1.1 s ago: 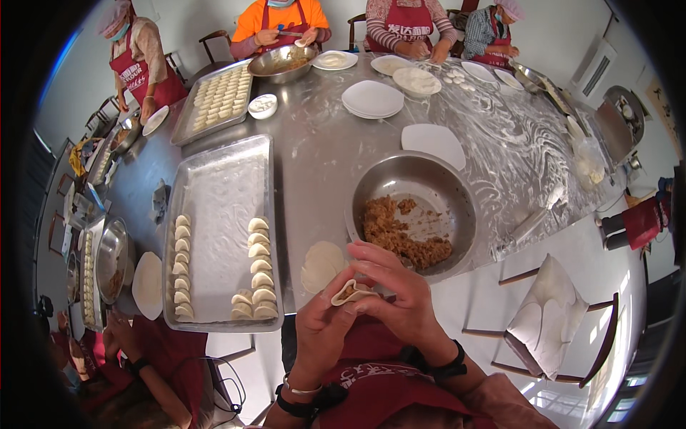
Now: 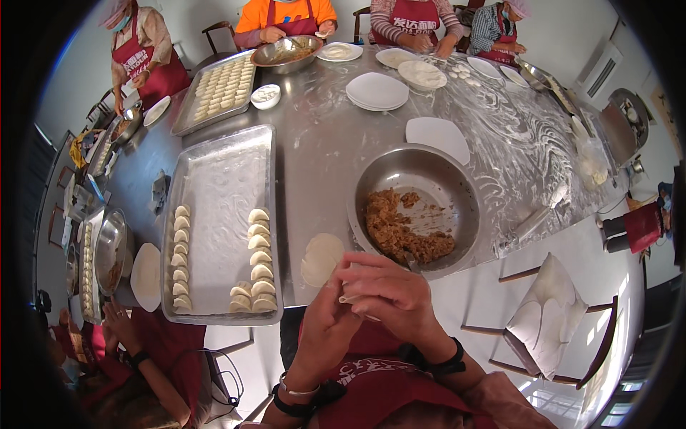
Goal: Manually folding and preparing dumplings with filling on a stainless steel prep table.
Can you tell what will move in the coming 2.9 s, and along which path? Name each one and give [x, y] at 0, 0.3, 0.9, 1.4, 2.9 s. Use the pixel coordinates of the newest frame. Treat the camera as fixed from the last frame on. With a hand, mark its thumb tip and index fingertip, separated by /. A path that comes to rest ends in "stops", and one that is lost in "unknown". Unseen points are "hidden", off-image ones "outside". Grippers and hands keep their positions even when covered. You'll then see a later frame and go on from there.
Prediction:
filled white dumpling: [353, 302] [354, 302] [364, 323] [340, 306] [347, 293]
left hand: [363, 307]/[348, 261] [358, 305]/[343, 265] [360, 314]/[354, 278] [356, 307]/[351, 278] [329, 296]/[348, 264]
right hand: [351, 306]/[352, 292] [352, 301]/[351, 288] [348, 318]/[345, 304] [343, 313]/[334, 292] [354, 295]/[351, 275]

